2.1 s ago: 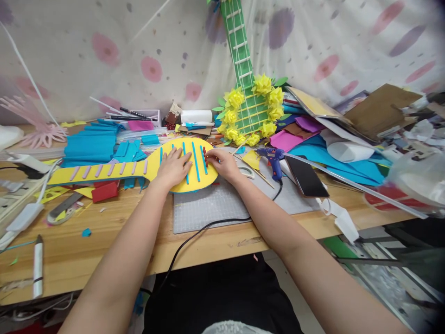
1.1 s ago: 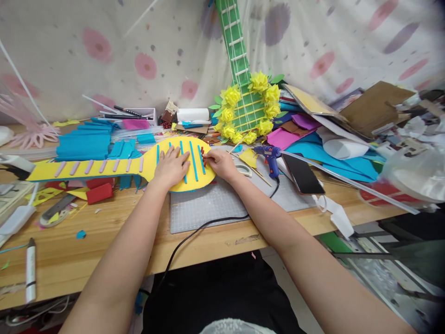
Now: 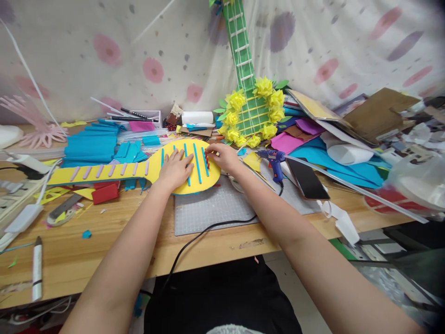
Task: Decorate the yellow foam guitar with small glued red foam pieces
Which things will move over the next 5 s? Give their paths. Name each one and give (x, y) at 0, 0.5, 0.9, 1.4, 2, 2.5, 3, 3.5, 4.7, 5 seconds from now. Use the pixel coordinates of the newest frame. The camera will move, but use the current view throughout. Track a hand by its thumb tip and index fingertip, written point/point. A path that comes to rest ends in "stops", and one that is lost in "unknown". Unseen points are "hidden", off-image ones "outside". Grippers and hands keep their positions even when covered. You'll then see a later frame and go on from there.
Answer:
yellow foam guitar: (160, 167) (159, 168) (160, 167) (159, 167) (157, 168) (158, 167) (159, 167) (158, 168) (173, 184) (173, 184)
right hand: (210, 154)/(205, 152) (209, 156)/(206, 156) (210, 156)/(206, 156) (209, 150)/(205, 149) (209, 150)/(204, 151) (209, 151)/(206, 153) (209, 151)/(206, 153) (219, 151)/(213, 142) (237, 158)/(236, 156) (237, 180)/(236, 174)

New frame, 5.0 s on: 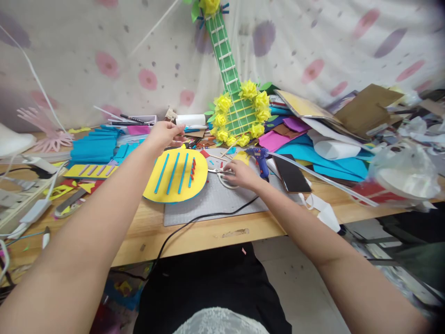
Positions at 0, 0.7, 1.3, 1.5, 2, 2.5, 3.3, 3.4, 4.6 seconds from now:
white-handled scissors: (223, 173) (223, 173) (233, 163) (230, 161) (230, 161) (227, 161) (230, 164) stops
left hand: (190, 128)/(187, 138) (196, 157)/(198, 159) (177, 149)/(180, 145) (188, 168)/(189, 163) (187, 153)/(185, 155) (180, 153)/(173, 153) (189, 168)/(186, 170) (189, 161)/(186, 164) (187, 175)/(186, 175)
right hand: (224, 177)/(224, 172) (228, 177)/(230, 175) (231, 169)/(238, 166) (226, 169)/(234, 164) (224, 165)/(232, 162) (220, 163)/(229, 163) (223, 168)/(232, 168) (223, 169)/(233, 169) (226, 171)/(234, 170)

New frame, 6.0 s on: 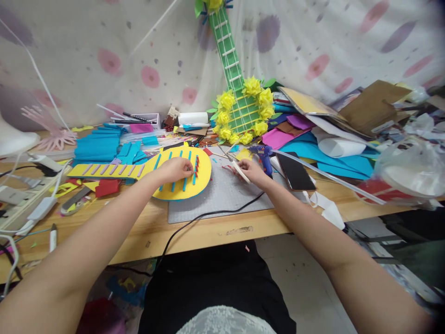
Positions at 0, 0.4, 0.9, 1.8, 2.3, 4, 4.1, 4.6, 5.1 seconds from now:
left hand: (192, 173)/(190, 173) (189, 152)/(186, 154) (200, 174)/(201, 171) (185, 138)/(184, 142) (159, 143)/(153, 150) (226, 131)/(230, 138) (225, 126)/(228, 132) (231, 152)/(225, 151) (227, 136)/(227, 135)
right hand: (230, 169)/(238, 169) (231, 167)/(239, 168) (229, 171)/(235, 172) (230, 172)/(235, 171) (229, 171)/(236, 171) (238, 166)/(243, 167) (237, 166)/(243, 167) (239, 165)/(243, 166) (242, 170)/(249, 170)

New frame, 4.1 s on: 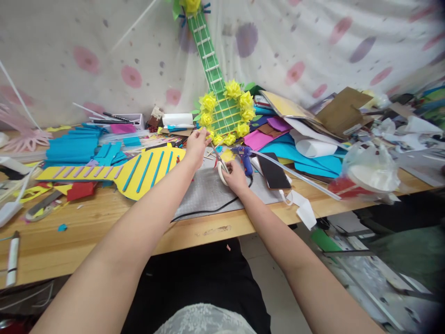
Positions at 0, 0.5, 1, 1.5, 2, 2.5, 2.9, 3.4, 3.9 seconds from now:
white-handled scissors: (220, 162) (223, 164) (224, 166) (239, 170) (229, 149) (218, 155) (219, 153) (206, 143) (213, 137)
left hand: (203, 128)/(206, 134) (211, 154)/(206, 152) (207, 138)/(207, 137) (209, 138)/(208, 137) (220, 152)/(214, 149) (192, 134)/(184, 128) (193, 135)/(195, 145) (199, 137)/(203, 146) (185, 136)/(188, 143)
right hand: (218, 167)/(224, 168) (220, 166)/(225, 167) (222, 170)/(230, 171) (236, 176)/(243, 176) (223, 148)/(228, 152) (215, 155)/(219, 158) (212, 158)/(223, 157) (194, 153)/(204, 146) (204, 144)/(215, 137)

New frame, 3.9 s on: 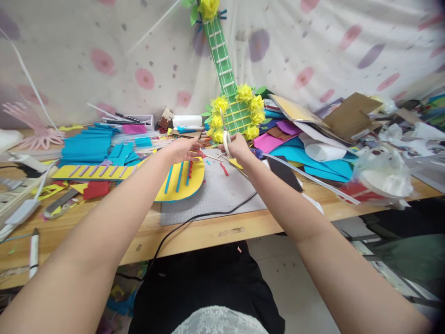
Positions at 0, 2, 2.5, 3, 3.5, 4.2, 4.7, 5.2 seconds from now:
yellow foam guitar: (161, 183) (154, 174) (155, 171) (157, 167) (156, 166) (145, 161) stops
white-handled scissors: (226, 139) (215, 162) (221, 161) (220, 162) (226, 160) (222, 166) stops
left hand: (200, 137)/(202, 145) (126, 181)/(133, 167) (127, 183)/(129, 167) (130, 179)/(131, 159) (126, 172)/(129, 155) (115, 164)/(119, 148) stops
right hand: (217, 146)/(228, 139) (210, 165)/(220, 165) (215, 159)/(225, 162) (216, 160)/(225, 163) (219, 160)/(228, 161) (218, 174)/(226, 170) (214, 173)/(223, 170) (214, 173)/(222, 171)

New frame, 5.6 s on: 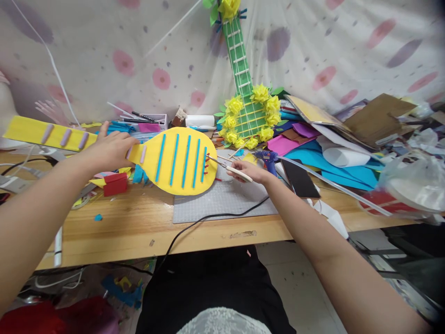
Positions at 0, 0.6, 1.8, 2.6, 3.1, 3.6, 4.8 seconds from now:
yellow foam guitar: (160, 160) (160, 155) (160, 155) (160, 155) (157, 155) (148, 155) (148, 155)
white-handled scissors: (231, 168) (235, 167) (238, 167) (236, 164) (240, 165) (236, 168) (236, 170)
left hand: (133, 162)/(135, 147) (130, 154)/(138, 139) (133, 151)/(137, 138) (133, 148)/(139, 138) (130, 150)/(135, 139) (121, 148)/(125, 139) (117, 147)/(127, 142)
right hand: (227, 173)/(235, 173) (232, 174)/(239, 170) (234, 175)/(239, 168) (235, 170)/(243, 162) (237, 171)/(246, 164) (238, 173)/(242, 169) (238, 175)/(240, 171)

